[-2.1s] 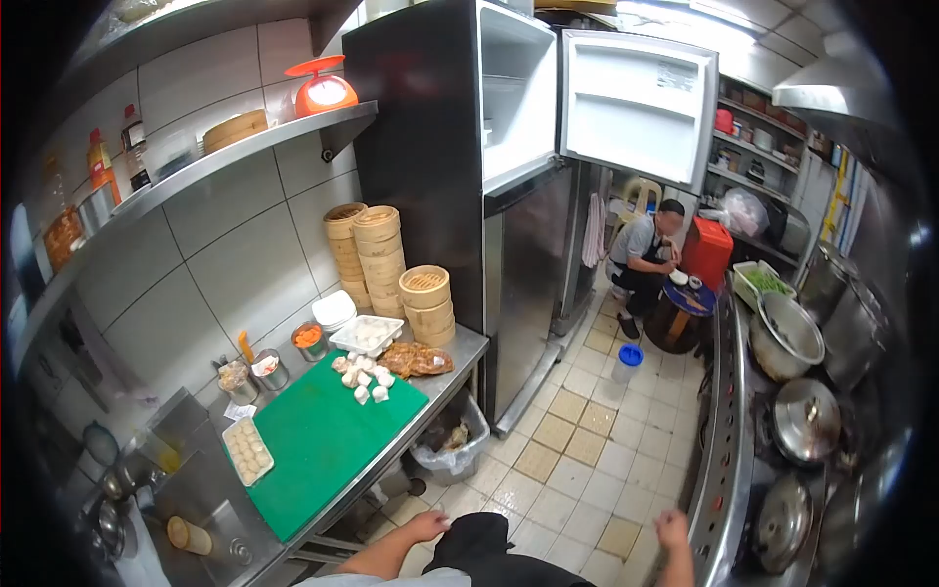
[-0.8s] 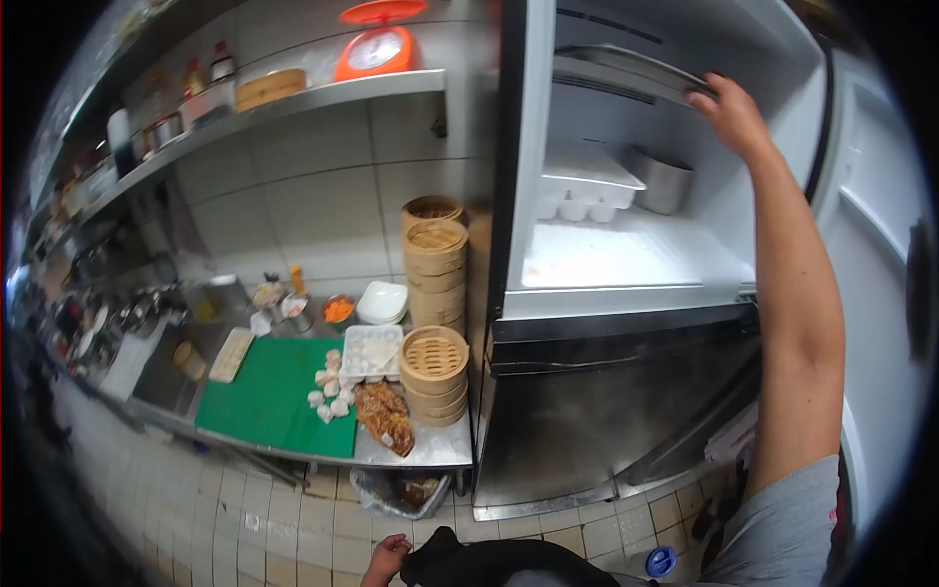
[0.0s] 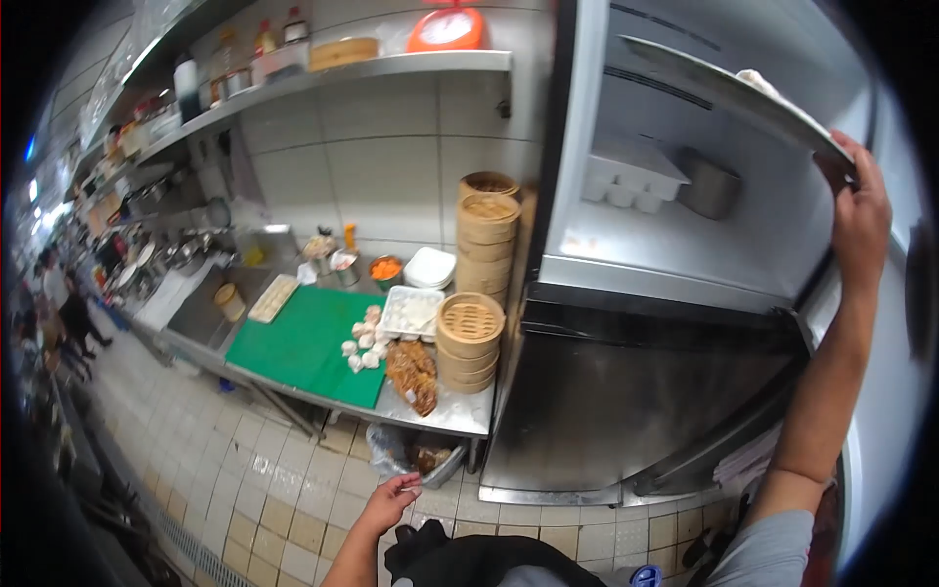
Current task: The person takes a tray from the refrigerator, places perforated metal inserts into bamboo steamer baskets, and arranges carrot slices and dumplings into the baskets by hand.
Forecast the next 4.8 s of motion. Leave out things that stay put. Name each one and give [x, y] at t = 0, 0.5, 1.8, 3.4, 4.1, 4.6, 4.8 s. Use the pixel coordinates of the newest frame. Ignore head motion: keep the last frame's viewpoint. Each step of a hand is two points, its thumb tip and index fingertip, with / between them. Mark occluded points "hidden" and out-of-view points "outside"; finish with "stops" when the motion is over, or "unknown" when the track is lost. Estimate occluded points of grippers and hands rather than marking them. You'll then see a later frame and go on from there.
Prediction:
metal tray with white rolls: [734, 100] [649, 419] hidden hidden hidden hidden hidden
left hand: [419, 491]/[418, 477] [426, 488]/[472, 433] [347, 534]/[356, 517] [267, 556]/[267, 556] unknown
right hand: [840, 164]/[837, 133] [726, 497]/[731, 496] [822, 134]/[826, 126] [704, 427]/[714, 395] [719, 329]/[729, 289] [596, 276]/[681, 227] [620, 297]/[659, 264]

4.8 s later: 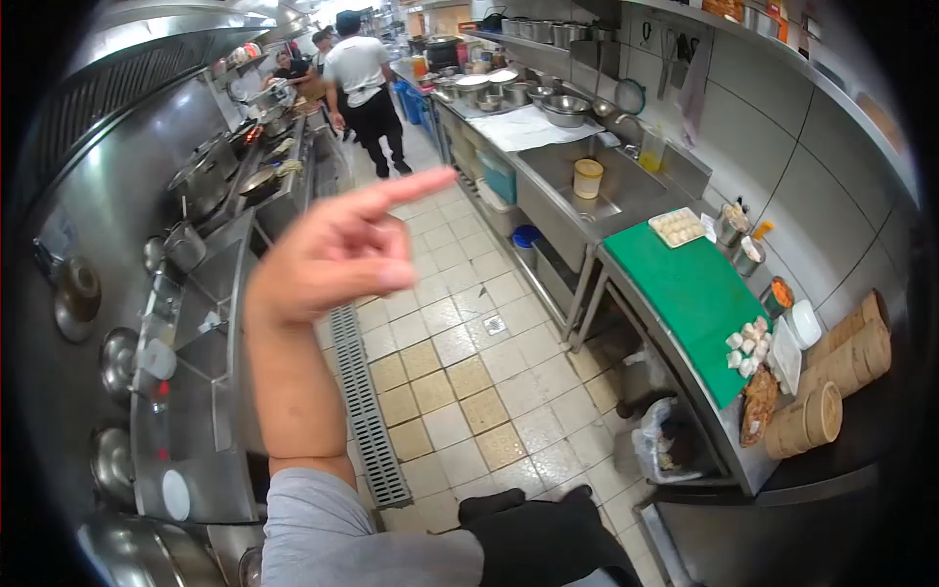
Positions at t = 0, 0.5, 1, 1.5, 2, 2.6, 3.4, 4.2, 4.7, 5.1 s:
bamboo steamer basket: [825, 412] [825, 412] [825, 412] [825, 412] [825, 412] [825, 412] [825, 412] [830, 413] [733, 310] [690, 280]
bamboo steamer basket: hidden hidden hidden hidden hidden hidden hidden hidden [831, 387] [824, 412]
left hand: [412, 276]/[437, 176] [470, 410]/[457, 417] [409, 265]/[398, 267] [409, 25]/[392, 23] [426, 16]/[416, 11] [485, 148]/[489, 149] [612, 237]/[621, 234] [699, 293]/[708, 285] [701, 330]/[715, 317] [672, 294]/[677, 285]

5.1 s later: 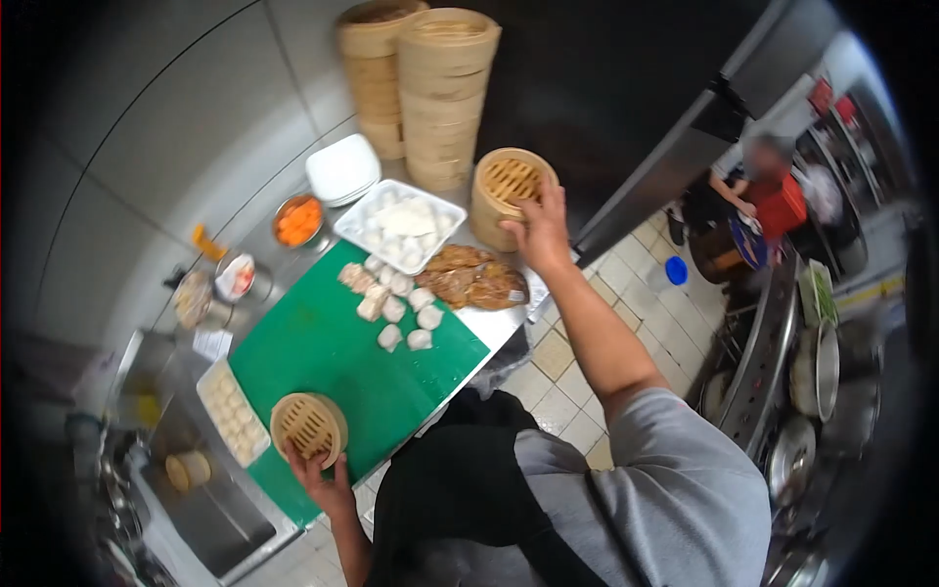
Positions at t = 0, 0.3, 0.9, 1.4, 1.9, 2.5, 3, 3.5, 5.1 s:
bamboo steamer basket: [308, 429] [291, 401] [268, 388] [259, 377] [258, 377] [247, 355] [247, 354] [248, 367] [249, 368]
bamboo steamer basket: [514, 183] [458, 257] [310, 436] [310, 436] [310, 436] [298, 411] [295, 411] [299, 424] [286, 429]
bamboo steamer basket: hidden [514, 201] [485, 209] [450, 222] [315, 349] [315, 334] stops
bamboo steamer basket: hidden hidden hidden hidden [474, 242] [501, 225] [436, 328] [355, 408] [352, 410]
left hand: [339, 457]/[327, 457] [315, 433]/[304, 427] [308, 419]/[287, 393] [298, 407]/[280, 387] [297, 408]/[274, 380] [292, 380]/[285, 353] [291, 379]/[285, 352] [293, 393]/[285, 366] unknown
right hand: [506, 226]/[515, 200] [473, 317]/[471, 287] [497, 228]/[505, 197] [480, 251]/[488, 243] [339, 380]/[335, 367] [514, 254]/[517, 231] [484, 363]/[485, 341] [410, 429]/[392, 413] unknown

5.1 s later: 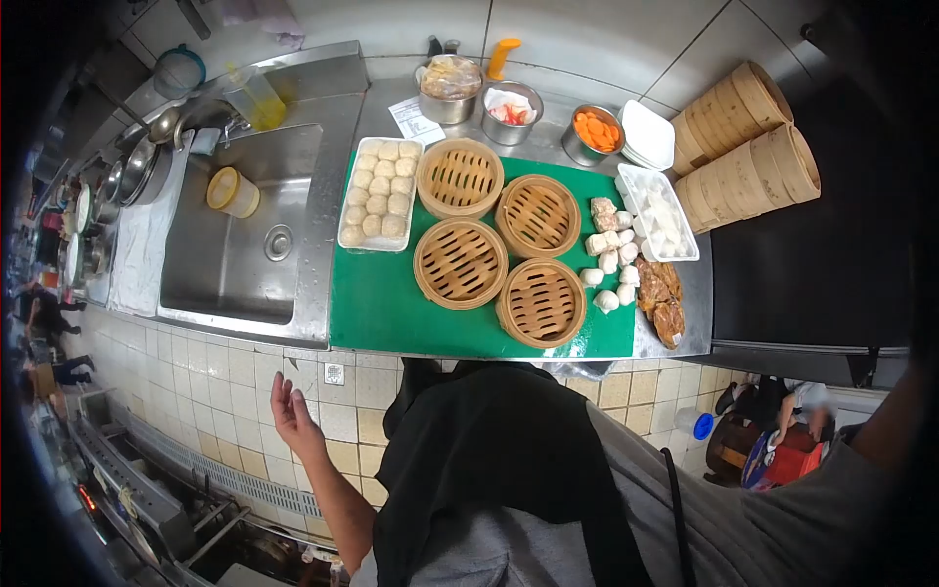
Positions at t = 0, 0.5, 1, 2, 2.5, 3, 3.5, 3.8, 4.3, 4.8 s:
stack of perforated metal inserts: hidden hidden hidden [454, 307] [422, 307] [408, 321] [382, 313] [409, 311] [438, 306] [433, 318]
perforated metal insert: hidden hidden hidden [558, 211] [536, 224] stops
perforated metal insert: hidden hidden hidden hidden [446, 286] [469, 177] stops
perforated metal insert: hidden hidden hidden hidden hidden hidden [467, 242] [458, 263] stops
perforated metal insert: hidden hidden hidden hidden hidden hidden hidden [431, 317] [547, 301] [541, 308]

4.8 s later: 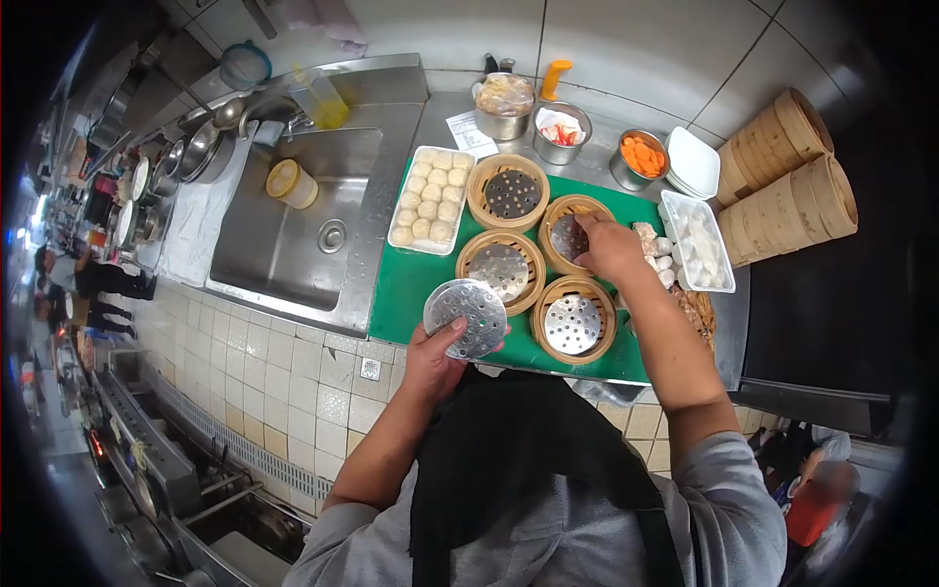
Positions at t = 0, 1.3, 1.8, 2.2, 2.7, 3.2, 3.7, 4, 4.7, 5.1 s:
stack of perforated metal inserts: [465, 318] [458, 312] [464, 239] hidden hidden hidden hidden hidden hidden hidden
carrot slice: hidden hidden hidden hidden hidden hidden [580, 205] [561, 226] stops
left hand: [463, 318]/[473, 295] [455, 316]/[458, 292] [436, 304]/[444, 292] [362, 329]/[368, 320] [358, 328]/[363, 322] [395, 333]/[401, 328] [393, 320]/[398, 314] [399, 307]/[403, 302] [548, 231]/[545, 224] [543, 231]/[539, 230]
right hand: [581, 258]/[583, 220] [577, 272]/[575, 250] [509, 231]/[509, 225] unknown

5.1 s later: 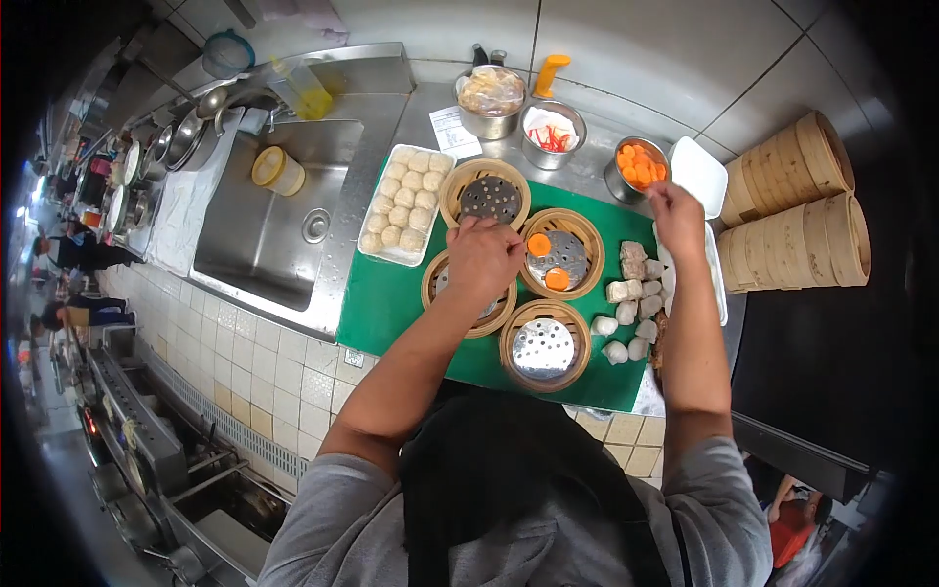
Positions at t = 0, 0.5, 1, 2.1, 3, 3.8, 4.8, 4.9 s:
carrot slice: hidden hidden [588, 236] [565, 244] stops
carrot slice: hidden hidden hidden [421, 304] [382, 335] [373, 358] [412, 309] [425, 288]
left hand: [518, 249]/[513, 248] [300, 324]/[294, 317] [318, 349]/[317, 345] [422, 310]/[426, 296] [375, 335]/[382, 326] [370, 358]/[374, 347] [408, 311]/[407, 299] [423, 291]/[422, 280]
right hand: [651, 193]/[652, 191] [651, 165]/[650, 160] [588, 239]/[589, 229] [637, 193]/[635, 191] [501, 180]/[501, 176] [638, 177]/[639, 168] [463, 238]/[465, 232] [438, 281]/[435, 272]

